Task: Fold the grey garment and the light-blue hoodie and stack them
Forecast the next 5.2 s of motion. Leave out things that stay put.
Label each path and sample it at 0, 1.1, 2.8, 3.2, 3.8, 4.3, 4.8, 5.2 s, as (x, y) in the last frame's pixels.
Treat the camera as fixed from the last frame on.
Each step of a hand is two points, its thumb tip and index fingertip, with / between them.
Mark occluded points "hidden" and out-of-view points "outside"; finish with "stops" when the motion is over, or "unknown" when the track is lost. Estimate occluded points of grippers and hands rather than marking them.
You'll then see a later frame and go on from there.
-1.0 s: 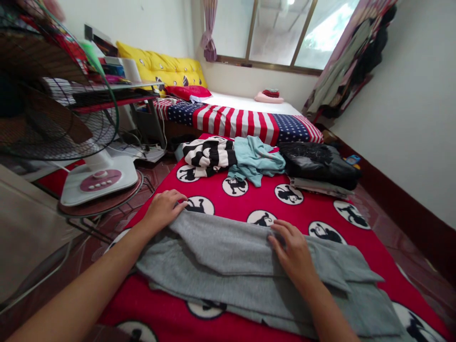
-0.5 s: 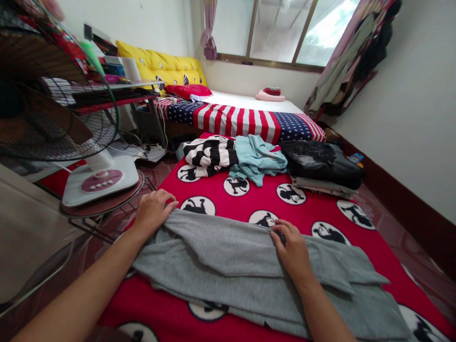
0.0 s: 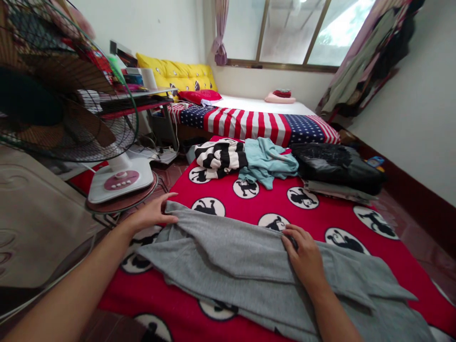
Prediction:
grey sweatshirt with black lettering: (265, 276) (265, 275) (244, 266) (242, 262) (265, 272) (266, 267) (267, 268) (269, 272)
left hand: (179, 219)/(179, 196) (145, 232)/(150, 217) unknown
right hand: (284, 236)/(283, 233) (284, 236)/(283, 233) (333, 263)/(335, 256) (365, 256)/(362, 251) (327, 259)/(327, 246) (271, 235)/(274, 222) (283, 235)/(285, 238) (281, 240)/(284, 239)

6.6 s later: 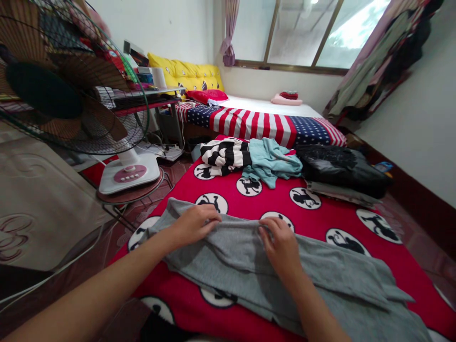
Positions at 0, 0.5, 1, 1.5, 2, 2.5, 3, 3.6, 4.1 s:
grey sweatshirt with black lettering: (264, 269) (266, 269) (266, 270) (264, 272) (253, 261) (242, 250) (230, 238) (235, 244) (234, 243)
left hand: (216, 222)/(222, 223) (223, 213)/(223, 212) (233, 259)/(244, 238) (240, 272)/(252, 246) (291, 280)/(289, 243) (202, 196)/(218, 190) (201, 220)/(194, 199) (234, 225)/(242, 223) (255, 252)/(262, 234)
right hand: (261, 230)/(258, 226) (274, 229)/(277, 232) (283, 250)/(281, 243) (351, 271)/(381, 270) unknown

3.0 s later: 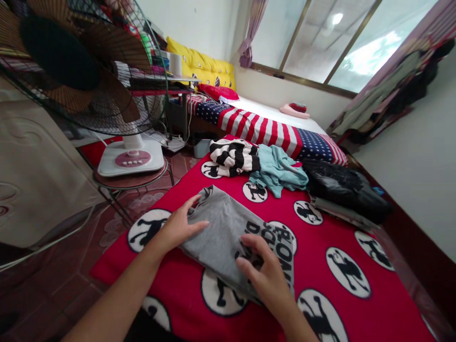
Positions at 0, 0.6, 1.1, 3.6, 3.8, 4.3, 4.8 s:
grey sweatshirt with black lettering: (235, 242) (238, 249) (235, 247) hidden (350, 177) stops
left hand: (209, 220)/(203, 197) (244, 231)/(252, 230) (260, 260)/(269, 243) (247, 223)/(251, 214) (247, 223)/(251, 215) (246, 223)/(251, 215) (275, 200)/(282, 183)
right hand: (241, 256)/(242, 240) (291, 233)/(286, 229) (288, 232)/(285, 235) unknown

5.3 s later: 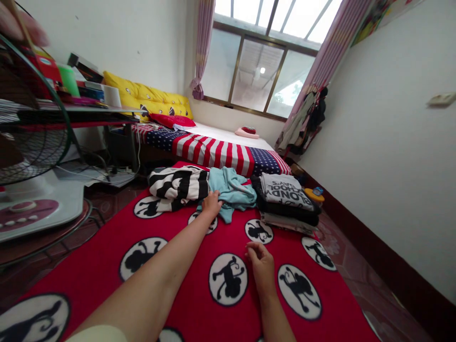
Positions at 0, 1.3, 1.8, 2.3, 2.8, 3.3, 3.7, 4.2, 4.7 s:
light-blue hoodie: (230, 190) (226, 262) (181, 264) (196, 267) (198, 274) (200, 267) (202, 262) (204, 257) (207, 256)
left hand: (223, 201)/(220, 196) (180, 257)/(183, 243) unknown
right hand: (248, 246)/(247, 245) (252, 247)/(251, 239) outside/(141, 317) (253, 265)/(258, 272) (213, 283)/(228, 244) unknown

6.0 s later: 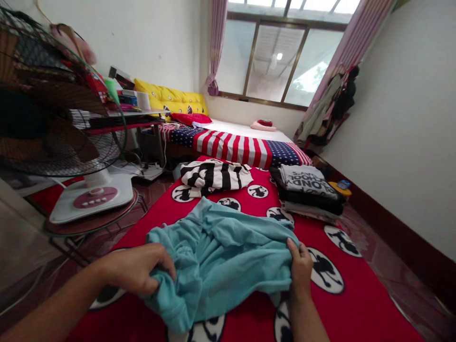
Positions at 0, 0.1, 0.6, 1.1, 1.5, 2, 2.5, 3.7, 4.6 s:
light-blue hoodie: (221, 258) (221, 261) (219, 262) (233, 240) (237, 223) (237, 225) (234, 228) (218, 268) (229, 253)
left hand: (157, 284)/(174, 281) (149, 301)/(174, 284) (196, 234)/(203, 210) (193, 180)/(196, 172) (215, 236)/(222, 215) (193, 235)/(197, 239) (162, 216)/(175, 203) (197, 235)/(199, 213) (210, 244)/(219, 234)
right hand: (289, 239)/(288, 245) (290, 239)/(290, 247) (286, 247)/(288, 247) (315, 212)/(318, 207) (273, 252)/(276, 238) (257, 262)/(255, 248) (266, 232)/(255, 226) (269, 277)/(261, 277) (288, 265)/(298, 255)

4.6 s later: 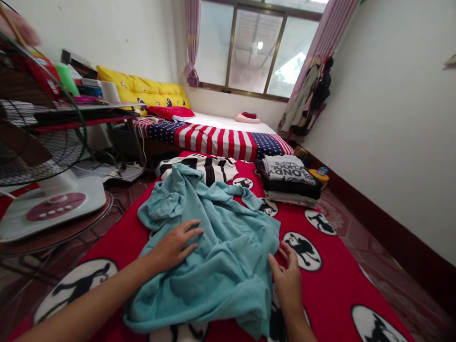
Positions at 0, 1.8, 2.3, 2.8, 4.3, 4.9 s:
light-blue hoodie: (214, 249) (247, 256) (246, 256) (244, 256) (237, 250) (233, 248)
left hand: (194, 242)/(203, 231) (149, 175)/(141, 164) (174, 235)/(189, 234) (181, 243)/(194, 245) (218, 221)/(218, 208) (205, 201)/(208, 195)
right hand: (271, 252)/(281, 242) (238, 250)/(235, 243) (233, 256)/(229, 249) (233, 251)/(231, 242) (242, 180)/(249, 170) (241, 200)/(243, 193)

